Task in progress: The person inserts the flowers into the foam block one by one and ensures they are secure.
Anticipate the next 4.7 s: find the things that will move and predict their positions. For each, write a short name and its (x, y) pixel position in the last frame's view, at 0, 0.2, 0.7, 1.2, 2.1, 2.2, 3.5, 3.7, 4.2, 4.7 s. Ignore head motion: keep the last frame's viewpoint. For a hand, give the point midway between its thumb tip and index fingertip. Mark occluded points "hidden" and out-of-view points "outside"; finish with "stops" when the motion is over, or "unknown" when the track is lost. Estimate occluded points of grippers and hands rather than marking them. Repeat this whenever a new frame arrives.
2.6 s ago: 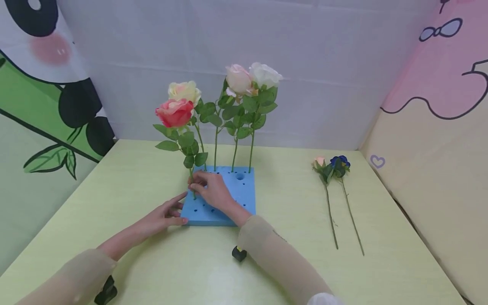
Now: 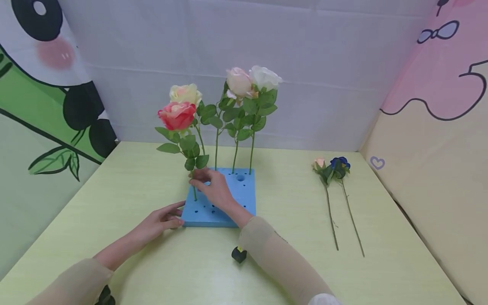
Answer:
right hand: (185, 177) (185, 177) (185, 177) (186, 176) (207, 172) (211, 171) (297, 174) (304, 181) (314, 190) (317, 196)

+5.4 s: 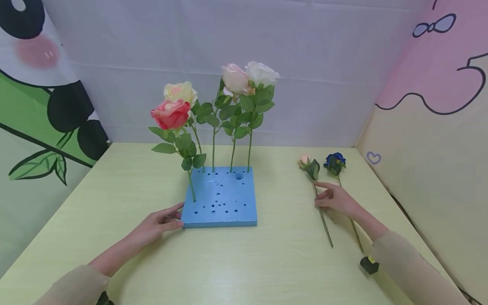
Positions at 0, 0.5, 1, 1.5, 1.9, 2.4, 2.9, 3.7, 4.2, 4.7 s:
peach rose: (316, 193) (306, 178) (295, 159) (277, 147) (256, 141) (234, 139) (220, 142) (216, 148) (220, 149) (209, 149)
right hand: (307, 192) (298, 181) (286, 169) (266, 166) (246, 162) (224, 159) (211, 161) (209, 172) (210, 174) (205, 176)

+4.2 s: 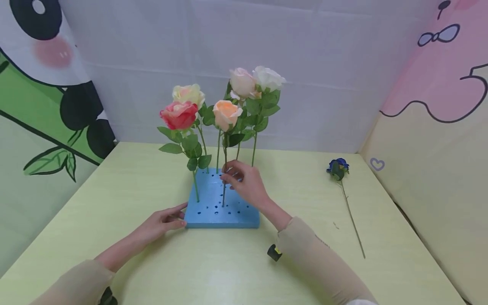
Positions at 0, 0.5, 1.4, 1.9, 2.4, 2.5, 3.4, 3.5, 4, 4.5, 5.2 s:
right hand: (215, 174) (210, 177) (216, 180) (216, 183) (212, 183) (213, 184) (212, 183) (212, 183) (212, 182) (224, 181) (271, 178)

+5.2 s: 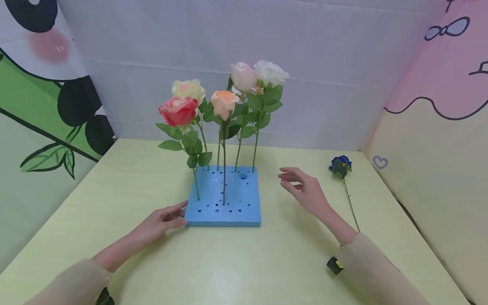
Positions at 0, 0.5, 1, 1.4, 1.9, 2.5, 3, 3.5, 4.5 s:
blue rose: (348, 197) (348, 197) (348, 197) (348, 197) (348, 197) (346, 196) (341, 195) (322, 184) (297, 169)
right hand: (273, 176) (310, 178) (333, 181) (340, 188) (339, 197) (336, 198) (331, 195) (313, 186) (289, 179)

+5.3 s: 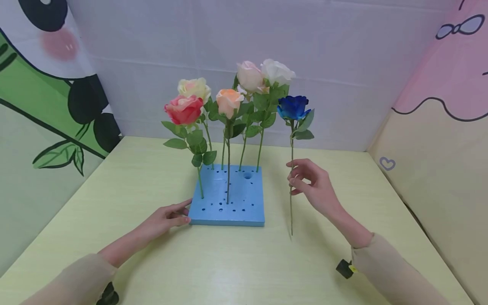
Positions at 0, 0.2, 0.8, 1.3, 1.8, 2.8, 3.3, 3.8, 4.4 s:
blue rose: (292, 156) (290, 152) (277, 140) (264, 135) (258, 132) (252, 137) (252, 141) stops
right hand: (281, 172) (278, 170) (265, 161) (251, 156) (244, 152) (240, 156) (239, 162) stops

